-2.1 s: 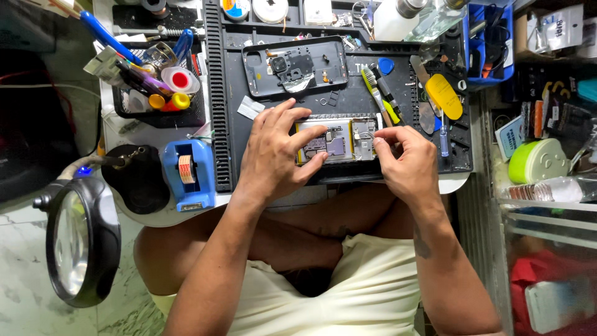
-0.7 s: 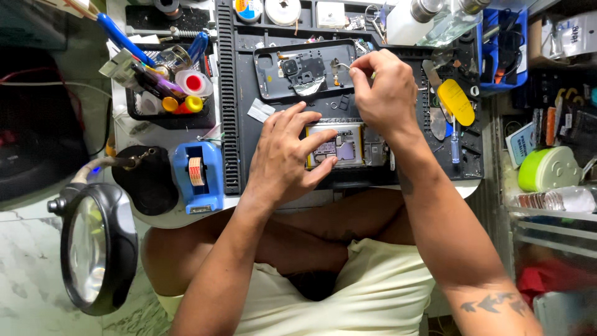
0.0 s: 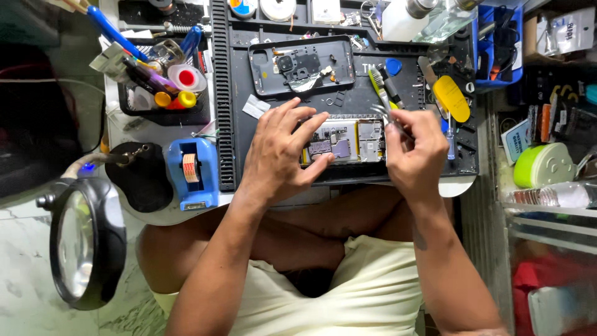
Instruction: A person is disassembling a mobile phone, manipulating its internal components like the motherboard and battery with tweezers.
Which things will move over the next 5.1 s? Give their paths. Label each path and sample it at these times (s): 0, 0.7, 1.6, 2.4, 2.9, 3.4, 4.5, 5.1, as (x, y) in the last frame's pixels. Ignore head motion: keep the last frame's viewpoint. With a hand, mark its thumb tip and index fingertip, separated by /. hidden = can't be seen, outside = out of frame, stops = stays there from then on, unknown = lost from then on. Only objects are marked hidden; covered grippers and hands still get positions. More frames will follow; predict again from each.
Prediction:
curved metal tweezers: (387, 117) (381, 131) (387, 132) (381, 131) (379, 131) (379, 131) (377, 133) (370, 142)
left hand: (331, 155)/(326, 115) (335, 130)/(317, 104) (308, 121)/(317, 112) (327, 159)/(313, 124) (318, 157)/(316, 133) (317, 145)/(323, 127) (318, 153)/(328, 148) (327, 151)/(327, 126)
right hand: (392, 123)/(392, 116) (387, 137)/(387, 128) (391, 137)/(392, 129) (388, 137)/(387, 128) (386, 137)/(384, 128) (386, 137)/(385, 128) (383, 139)/(382, 130) (376, 145)/(375, 140)

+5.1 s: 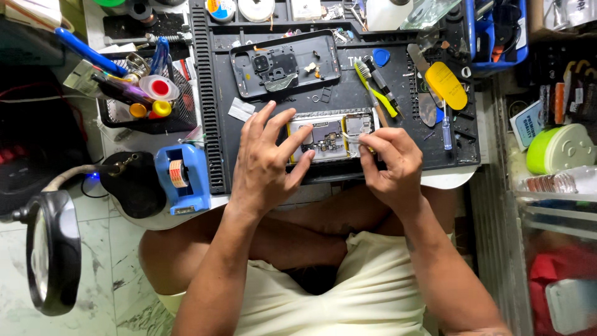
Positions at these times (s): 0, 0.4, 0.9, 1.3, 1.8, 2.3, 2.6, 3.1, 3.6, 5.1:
curved metal tweezers: (355, 139) (342, 151) (336, 151) (339, 150) (336, 153) (336, 149) (334, 148) (332, 147) (334, 144) (348, 108)
right hand: (362, 142)/(359, 137) (349, 151)/(348, 145) (346, 151)/(341, 147) (349, 151)/(346, 147) (344, 156)/(341, 152) (347, 152)/(344, 148) (342, 149)/(340, 147) (342, 150)/(337, 149) (343, 144)/(339, 144) (348, 108)/(344, 107)

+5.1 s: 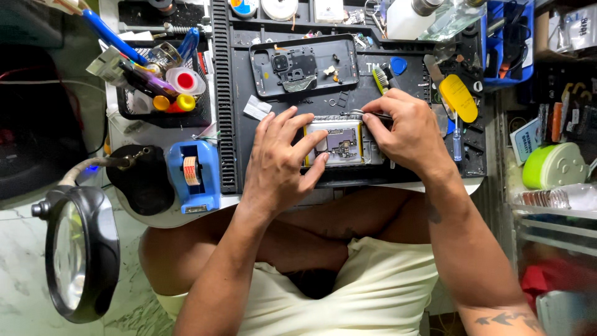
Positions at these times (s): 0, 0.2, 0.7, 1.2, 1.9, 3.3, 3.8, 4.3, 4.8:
curved metal tweezers: (368, 114) (366, 114) (365, 71) (393, 117) (379, 138) stops
small square camera module: (351, 113) (351, 112) (345, 69) stops
left hand: (325, 156)/(325, 135) (325, 155)/(324, 135) (323, 154)/(323, 136) (325, 155)/(324, 124) (325, 163)/(324, 129) (323, 161)/(331, 155) (324, 163)/(331, 133) (329, 163)/(323, 122) (331, 162)/(326, 129)
right hand: (368, 114)/(363, 112) (367, 114)/(363, 113) (366, 72)/(364, 70) (399, 122)/(394, 113) (387, 140)/(383, 134) stops

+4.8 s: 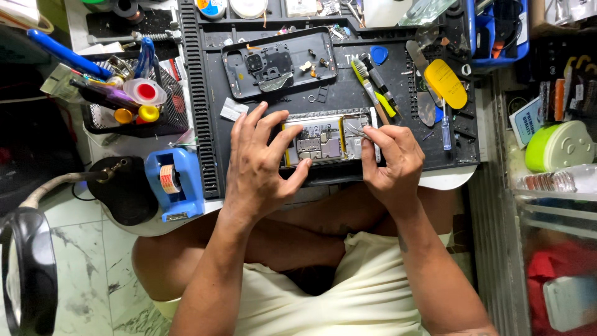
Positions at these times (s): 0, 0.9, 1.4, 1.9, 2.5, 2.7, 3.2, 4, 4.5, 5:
curved metal tweezers: (358, 133) (358, 133) (358, 132) (358, 132) (358, 132) (357, 133) (396, 117) (409, 101) (404, 93) hidden
left hand: (308, 161)/(300, 128) (298, 150)/(299, 136) (301, 157)/(305, 157) (299, 165)/(305, 155) (305, 158)/(299, 131) (306, 158)/(298, 131) (298, 147)/(292, 119) (292, 143)/(289, 146) (295, 144)/(288, 138) (308, 158)/(295, 124)
right hand: (366, 136)/(363, 127) (367, 136)/(364, 127) (366, 137)/(363, 128) (366, 136)/(362, 129) (366, 137)/(362, 128) (365, 137)/(362, 128) (402, 127)/(401, 116) (405, 108)/(409, 98) (390, 118)/(396, 110) (411, 113)/(401, 100)

